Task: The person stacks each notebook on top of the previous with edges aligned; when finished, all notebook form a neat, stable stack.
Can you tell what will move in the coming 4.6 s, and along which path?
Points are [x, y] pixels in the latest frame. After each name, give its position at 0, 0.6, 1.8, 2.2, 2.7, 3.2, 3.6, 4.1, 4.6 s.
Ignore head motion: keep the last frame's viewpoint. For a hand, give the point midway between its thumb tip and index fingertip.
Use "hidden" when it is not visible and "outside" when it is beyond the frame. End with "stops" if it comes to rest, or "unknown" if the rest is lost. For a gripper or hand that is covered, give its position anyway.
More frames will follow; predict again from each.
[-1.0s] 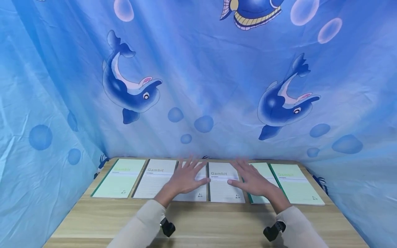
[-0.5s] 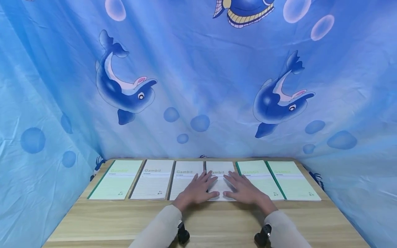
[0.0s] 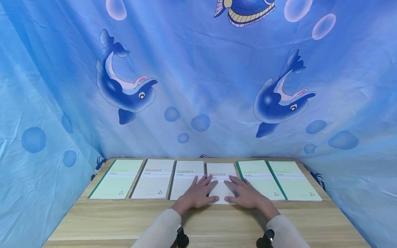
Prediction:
white notebook with gray spine: [222, 183] [224, 187] [225, 194] [225, 198] [224, 198] [224, 198] [224, 198] [225, 198] [225, 193]
left hand: [215, 191] [215, 187] [213, 190] [212, 192] [199, 195] [200, 210] [202, 209] [206, 208] [207, 203]
right hand: [222, 191] [224, 187] [225, 190] [225, 194] [238, 199] [244, 210] [241, 211] stops

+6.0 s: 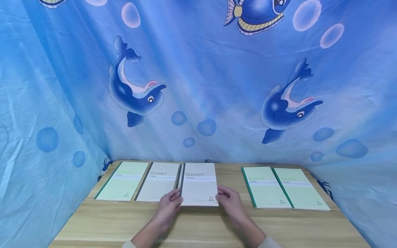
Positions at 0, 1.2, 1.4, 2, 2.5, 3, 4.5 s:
left hand: [177, 195] [173, 192] [173, 193] [172, 195] [171, 196] [171, 195] [243, 195]
right hand: [213, 193] [207, 192] [206, 192] [204, 197] [205, 195] [205, 195] [278, 188]

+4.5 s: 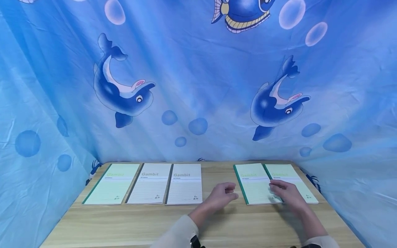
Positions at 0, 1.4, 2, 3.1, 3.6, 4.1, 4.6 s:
light green notebook with green spine: [256, 183] [256, 182] [254, 182] [242, 177] [224, 175] [200, 175] [186, 180]
left hand: [234, 192] [241, 186] [240, 189] [225, 183] [204, 182] [179, 182] [164, 188]
right hand: [269, 185] [273, 188] [272, 190] [257, 187] [240, 183] [216, 182] [201, 185]

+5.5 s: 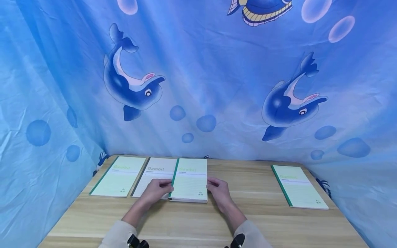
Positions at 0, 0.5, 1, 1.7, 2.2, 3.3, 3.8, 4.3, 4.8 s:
white notebook with gray spine: [154, 177] [154, 177] [154, 177] [154, 177] [154, 177] [153, 186] [152, 187] [151, 190] [149, 196]
left hand: [168, 186] [169, 188] [168, 190] [168, 188] [149, 178] [143, 191] [142, 188] [140, 194] [139, 200]
right hand: [203, 184] [203, 185] [203, 187] [204, 185] [186, 177] [150, 206] [148, 196] [146, 205] [146, 213]

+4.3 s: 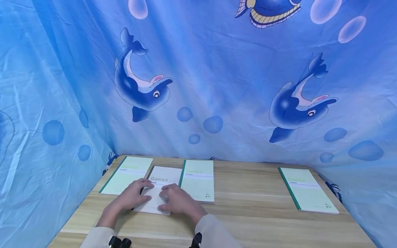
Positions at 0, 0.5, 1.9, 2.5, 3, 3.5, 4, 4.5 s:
white notebook with gray spine: [158, 189] [157, 196] [156, 196] [156, 197] [154, 197] [148, 190] [156, 183] [180, 181]
left hand: [148, 194] [147, 199] [130, 203] [129, 203] [128, 202] [120, 196] [128, 194] [154, 191]
right hand: [153, 204] [153, 212] [171, 216] [168, 216] [167, 217] [160, 213] [169, 200] [194, 198]

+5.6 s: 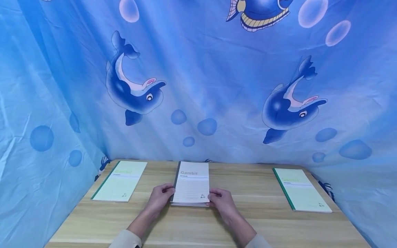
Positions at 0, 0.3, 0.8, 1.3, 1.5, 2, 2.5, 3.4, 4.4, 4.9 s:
left hand: [169, 189] [170, 190] [169, 190] [170, 191] [169, 191] [170, 191] [169, 191] [142, 175] [94, 185] [94, 186]
right hand: [205, 196] [204, 196] [206, 196] [205, 198] [205, 198] [205, 198] [205, 198] [207, 186] [136, 189] [126, 197]

